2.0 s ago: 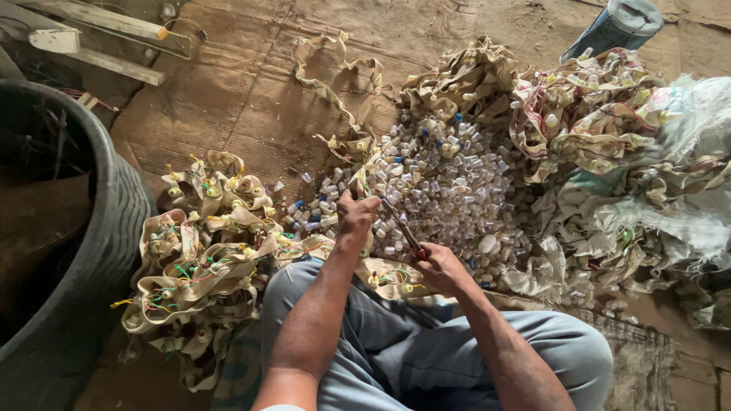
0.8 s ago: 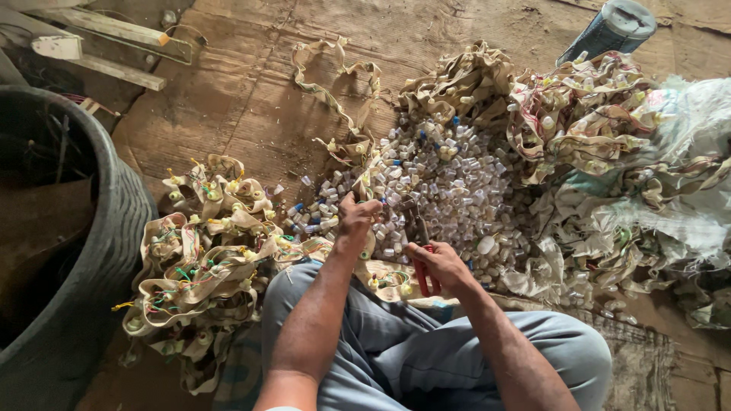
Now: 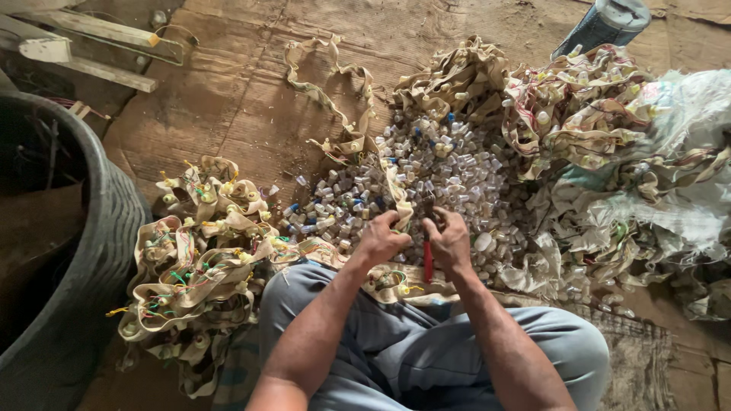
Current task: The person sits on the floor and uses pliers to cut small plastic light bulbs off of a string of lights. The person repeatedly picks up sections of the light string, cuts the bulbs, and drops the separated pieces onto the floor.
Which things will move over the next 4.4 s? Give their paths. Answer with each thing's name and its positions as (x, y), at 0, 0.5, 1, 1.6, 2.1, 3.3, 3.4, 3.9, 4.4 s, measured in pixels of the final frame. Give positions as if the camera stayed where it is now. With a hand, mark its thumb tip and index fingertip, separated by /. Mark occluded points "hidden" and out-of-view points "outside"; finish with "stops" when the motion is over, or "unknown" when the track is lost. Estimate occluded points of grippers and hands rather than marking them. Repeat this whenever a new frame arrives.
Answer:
red-handled pliers: (429, 237) (410, 246) (410, 246) (408, 248) (420, 228) (405, 232) (407, 231) (422, 229) (423, 236)
beige light string strip: (392, 183) (393, 188) (390, 189) (378, 184) (375, 178) (371, 173) (371, 173) (373, 176) (386, 176)
left hand: (404, 238)/(404, 216) (408, 224)/(408, 230) (408, 221)/(404, 221) (398, 217)/(397, 218) (387, 204)/(383, 204) (378, 200)/(374, 197) (379, 199)/(375, 198) (376, 191)/(374, 201) (382, 196)/(393, 203)
right hand: (426, 216)/(436, 203) (411, 229)/(407, 223) (425, 218)/(420, 223) (410, 263)/(430, 248) (419, 250)/(416, 245) (411, 256)/(419, 240) (407, 252)/(411, 255) (418, 238)/(414, 243) (421, 244)/(431, 240)

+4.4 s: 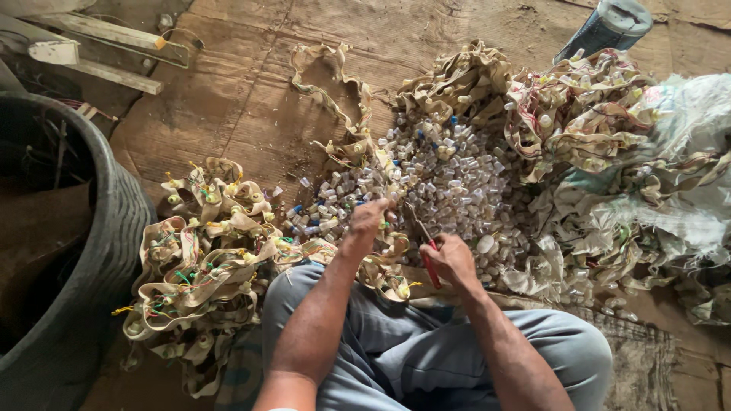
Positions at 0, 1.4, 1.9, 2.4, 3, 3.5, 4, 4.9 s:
red-handled pliers: (424, 240) (428, 259) (423, 238) (411, 246) (410, 241) (421, 241) (434, 245) (431, 264)
beige light string strip: (387, 179) (378, 187) (368, 185) (371, 183) (379, 185) (376, 187) (383, 183) (389, 198)
left hand: (383, 199)/(393, 206) (396, 215)/(392, 213) (383, 207)/(379, 207) (382, 202)/(376, 205) (387, 205)/(384, 209) (382, 208)/(384, 206) (378, 197)/(382, 197) (408, 220)/(412, 219)
right hand: (422, 247)/(432, 244) (423, 252)/(438, 234) (419, 251)/(419, 257) (408, 264)/(412, 273) (401, 258)/(416, 247) (412, 244)/(415, 259) (426, 253)/(434, 263) (416, 220)/(409, 220)

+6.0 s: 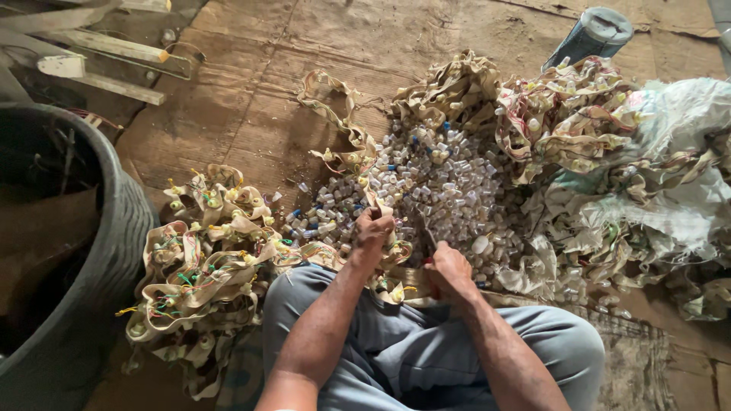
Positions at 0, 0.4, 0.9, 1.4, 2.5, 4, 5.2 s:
red-handled pliers: (428, 243) (428, 237) (423, 241) (406, 249) (416, 245) (425, 267) (418, 232)
beige light string strip: (372, 196) (365, 195) (360, 196) (360, 195) (362, 192) (388, 212) (358, 196)
left hand: (393, 219)/(389, 211) (386, 213)/(381, 210) (380, 206)/(376, 203) (382, 204)/(377, 201) (379, 206)/(374, 204) (409, 224)/(408, 225) (383, 209)/(379, 210)
right hand: (423, 263)/(440, 251) (419, 249)/(424, 255) (423, 267)/(422, 257) (410, 277)/(405, 266) (409, 248)/(409, 264) (421, 223)/(414, 231) (422, 255)/(416, 258)

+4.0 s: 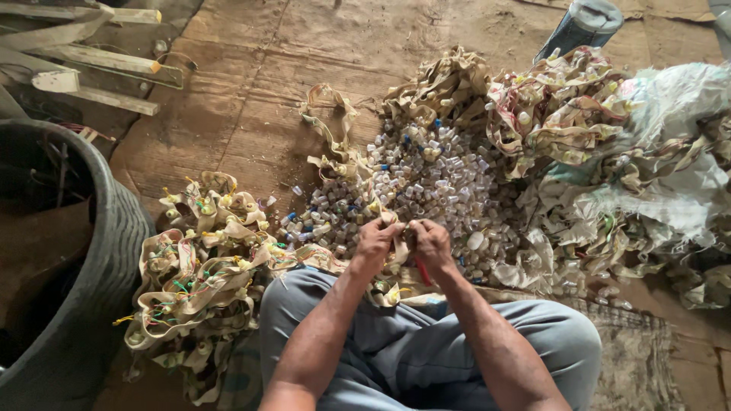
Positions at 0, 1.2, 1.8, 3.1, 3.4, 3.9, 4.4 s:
red-handled pliers: (420, 265) (412, 231) (401, 242) (401, 240) (403, 239) (400, 238) (396, 237)
beige light string strip: (382, 211) (350, 197) (353, 197) (353, 200) (354, 197) stops
left hand: (402, 223)/(402, 224) (376, 209)/(372, 210) (376, 207)/(370, 205) (378, 206)/(371, 206) (380, 202)/(375, 203) (370, 207)/(365, 211) (373, 202)/(369, 203)
right hand: (414, 221)/(408, 230) (416, 253)/(411, 257) (400, 263)/(401, 266) (409, 259)/(403, 257) (405, 260)/(406, 264) (402, 260)/(397, 262) (399, 259)/(399, 260)

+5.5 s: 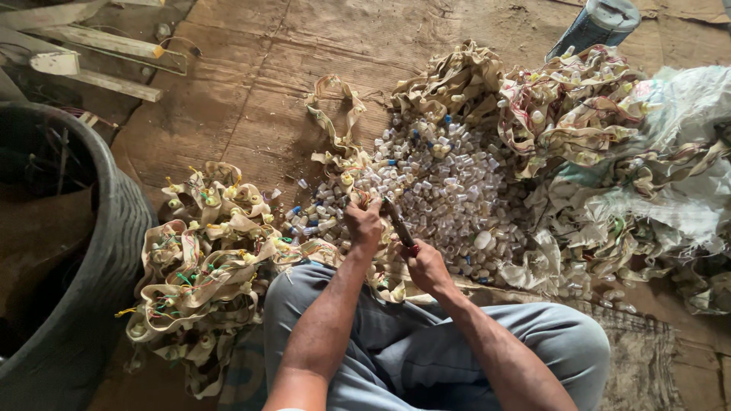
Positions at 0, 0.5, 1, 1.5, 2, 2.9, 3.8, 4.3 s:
red-handled pliers: (403, 234) (422, 227) (423, 255) (428, 271) (428, 271) (424, 237) (402, 238) (404, 240)
beige light string strip: (355, 191) (361, 192) (381, 193) (394, 206) (384, 206) (357, 199) (350, 188) (353, 189)
left hand: (379, 199)/(370, 202) (382, 214)/(379, 215) (390, 221)/(389, 225) (412, 227)/(411, 237) (402, 227)/(398, 229) (380, 215)/(372, 218) (376, 197)/(366, 203) (379, 201)/(370, 205)
right hand: (407, 251)/(399, 249) (415, 236)/(415, 243) (424, 231)/(434, 223) (412, 233)/(407, 225) (413, 231)/(409, 231) (422, 257)/(416, 260) (410, 270)/(403, 261) (406, 263)/(405, 257)

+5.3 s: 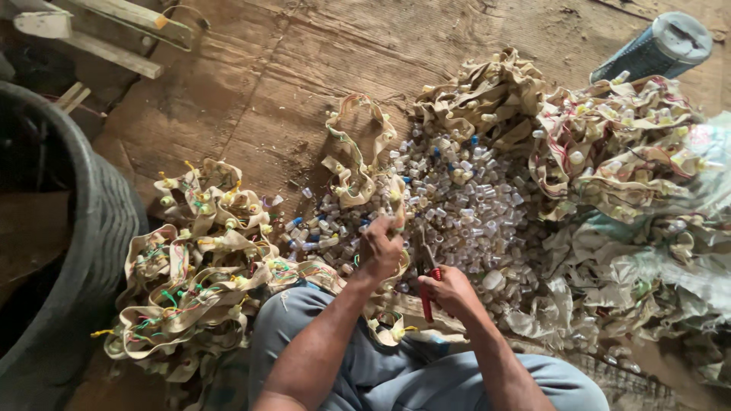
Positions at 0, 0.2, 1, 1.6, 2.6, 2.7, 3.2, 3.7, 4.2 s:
red-handled pliers: (427, 268) (425, 281) (430, 290) (436, 294) (443, 268) (436, 262) (422, 260) (425, 260) (434, 250)
beige light string strip: (394, 203) (412, 214) (409, 220) (405, 216) (390, 205) stops
left hand: (394, 232)/(400, 225) (403, 250)/(413, 241) (416, 235)/(420, 231) (412, 226)/(415, 222) (403, 209)/(405, 202) (399, 207)/(402, 202) (400, 211)/(395, 202) (405, 212)/(404, 203) (402, 211)/(397, 200)
right hand: (420, 279)/(427, 285) (426, 257)/(440, 242) (428, 240)/(422, 236) (437, 277)/(455, 263) (434, 277)/(436, 269) (431, 292)/(426, 272) (420, 289)/(419, 280) (424, 280)/(432, 272) (422, 268)/(426, 283)

